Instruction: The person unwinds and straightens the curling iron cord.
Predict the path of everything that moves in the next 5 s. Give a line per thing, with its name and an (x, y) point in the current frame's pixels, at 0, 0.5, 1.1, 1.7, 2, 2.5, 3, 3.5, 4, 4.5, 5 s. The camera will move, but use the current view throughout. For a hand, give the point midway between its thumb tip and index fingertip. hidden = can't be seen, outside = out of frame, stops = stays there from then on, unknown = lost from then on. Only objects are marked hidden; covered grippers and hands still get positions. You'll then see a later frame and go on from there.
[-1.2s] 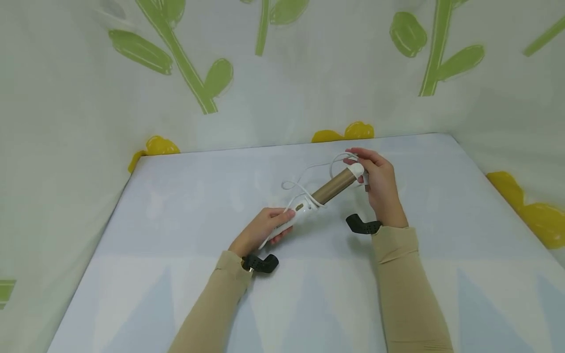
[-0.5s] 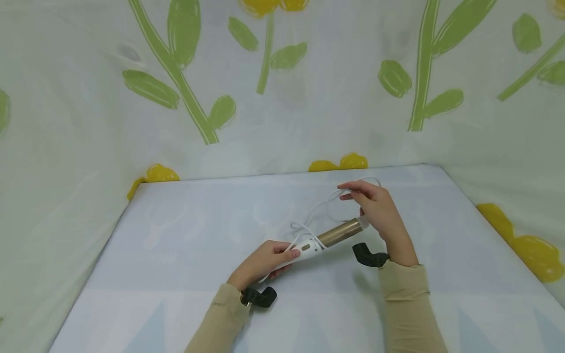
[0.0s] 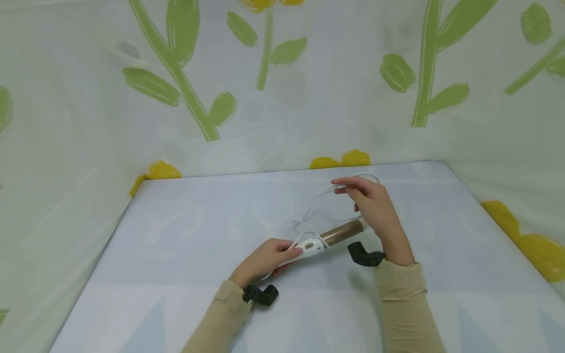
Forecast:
white and gold curling iron with cord: (320, 241) (316, 234) (316, 230) (310, 224) (305, 219) (297, 216) (290, 210) (287, 208) (287, 207) (291, 209) (296, 212)
left hand: (295, 259) (293, 253) (295, 249) (293, 243) (290, 241) (286, 237) (282, 231) (278, 229) (277, 228) (277, 232) (282, 231)
right hand: (340, 184) (347, 177) (354, 172) (356, 173) (356, 174) (381, 165) (387, 165) (374, 170) (373, 173) (365, 181) (361, 184)

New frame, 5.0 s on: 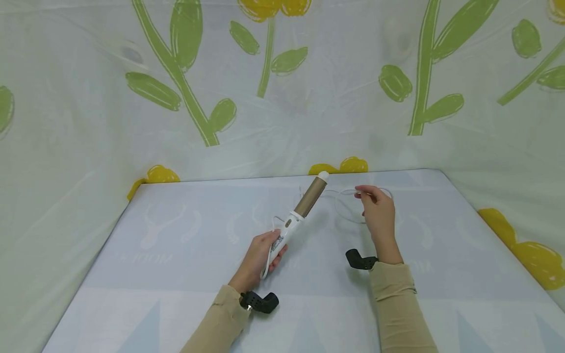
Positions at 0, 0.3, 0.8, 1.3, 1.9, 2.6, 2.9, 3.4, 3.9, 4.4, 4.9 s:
white and gold curling iron with cord: (296, 217) (303, 225) (305, 231) (308, 238) (308, 240) (288, 231) (276, 221) (239, 207) (214, 206) stops
left hand: (281, 236) (285, 243) (286, 247) (286, 256) (284, 257) (267, 242) (254, 233) (228, 222) (206, 222) stops
right hand: (360, 190) (361, 190) (363, 189) (358, 185) (377, 176) (408, 168) (412, 168) (397, 177) (356, 204) (334, 217) (316, 236)

